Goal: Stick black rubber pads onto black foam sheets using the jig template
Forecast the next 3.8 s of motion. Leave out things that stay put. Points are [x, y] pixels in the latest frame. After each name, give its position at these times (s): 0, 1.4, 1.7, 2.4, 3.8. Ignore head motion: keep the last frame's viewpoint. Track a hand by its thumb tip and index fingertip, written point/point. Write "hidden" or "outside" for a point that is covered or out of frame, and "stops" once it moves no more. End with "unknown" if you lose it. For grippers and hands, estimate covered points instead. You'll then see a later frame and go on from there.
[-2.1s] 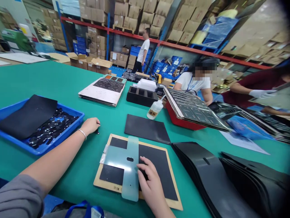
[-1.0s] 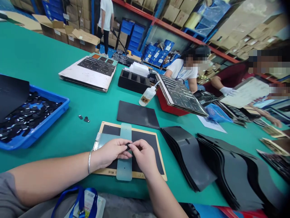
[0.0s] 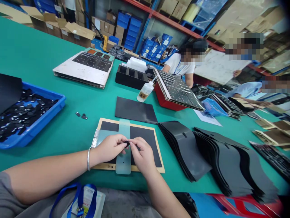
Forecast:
small black rubber pad: [127, 144] [122, 127] [124, 130] [127, 139] [127, 140]
left hand: [127, 144]/[129, 145] [121, 127]/[119, 128] [121, 130]/[119, 132] [122, 141]/[123, 142] [120, 146]/[120, 146]

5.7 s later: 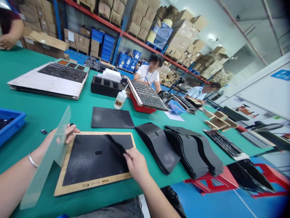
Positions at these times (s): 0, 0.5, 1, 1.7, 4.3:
black foam sheet: [100, 157] [178, 135] [163, 145] [155, 142] [155, 142]
small black rubber pad: [98, 153] [166, 120] [158, 133] [154, 132] [154, 132]
right hand: [126, 154]/[123, 155] [187, 145]/[187, 146] [179, 153]/[184, 156] [98, 148]/[96, 149] [170, 149]/[170, 142]

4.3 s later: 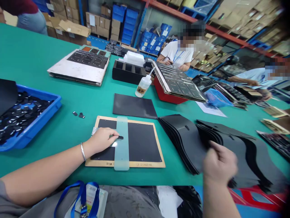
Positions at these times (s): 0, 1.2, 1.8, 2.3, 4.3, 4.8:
translucent T-shaped jig template: [119, 142] [119, 142] [119, 142] [119, 142] [84, 130] [118, 143]
left hand: [117, 136]/[120, 137] [118, 138]/[119, 139] [117, 148]/[120, 140] [117, 148]/[120, 138] [97, 112]/[95, 120] [111, 125]/[112, 127]
right hand: [207, 149]/[208, 142] [125, 146]/[121, 136] [123, 146]/[121, 137] [123, 145]/[121, 137] unknown

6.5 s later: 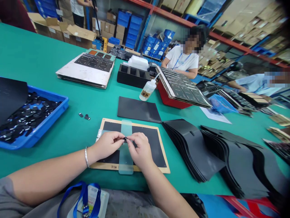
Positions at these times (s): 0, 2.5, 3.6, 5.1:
black foam sheet: [134, 147] [134, 147] [134, 147] [144, 142]
left hand: [123, 140]/[126, 141] [126, 143]/[126, 144] [118, 134]/[122, 128] unknown

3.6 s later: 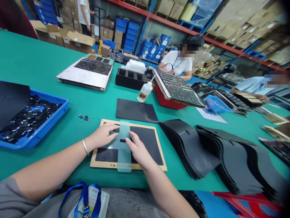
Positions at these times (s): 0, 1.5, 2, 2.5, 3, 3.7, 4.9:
translucent T-shaped jig template: [122, 145] hidden hidden [70, 131] stops
black foam sheet: [132, 145] [140, 140] [195, 146] [189, 143] stops
small black rubber pad: [123, 140] hidden [187, 132] stops

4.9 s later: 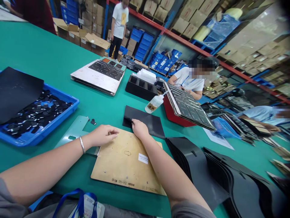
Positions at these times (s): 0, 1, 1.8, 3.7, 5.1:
black foam sheet: [144, 122] [132, 156] [130, 151] [140, 162] [138, 160]
left hand: [116, 136]/[119, 134] [111, 118]/[118, 123] [117, 131]/[119, 120] [116, 155]/[114, 131] [134, 157]/[134, 140]
right hand: [133, 123]/[131, 120] [109, 168]/[106, 163] [158, 144]/[168, 137] [163, 169]/[159, 161] [162, 165]/[158, 159]

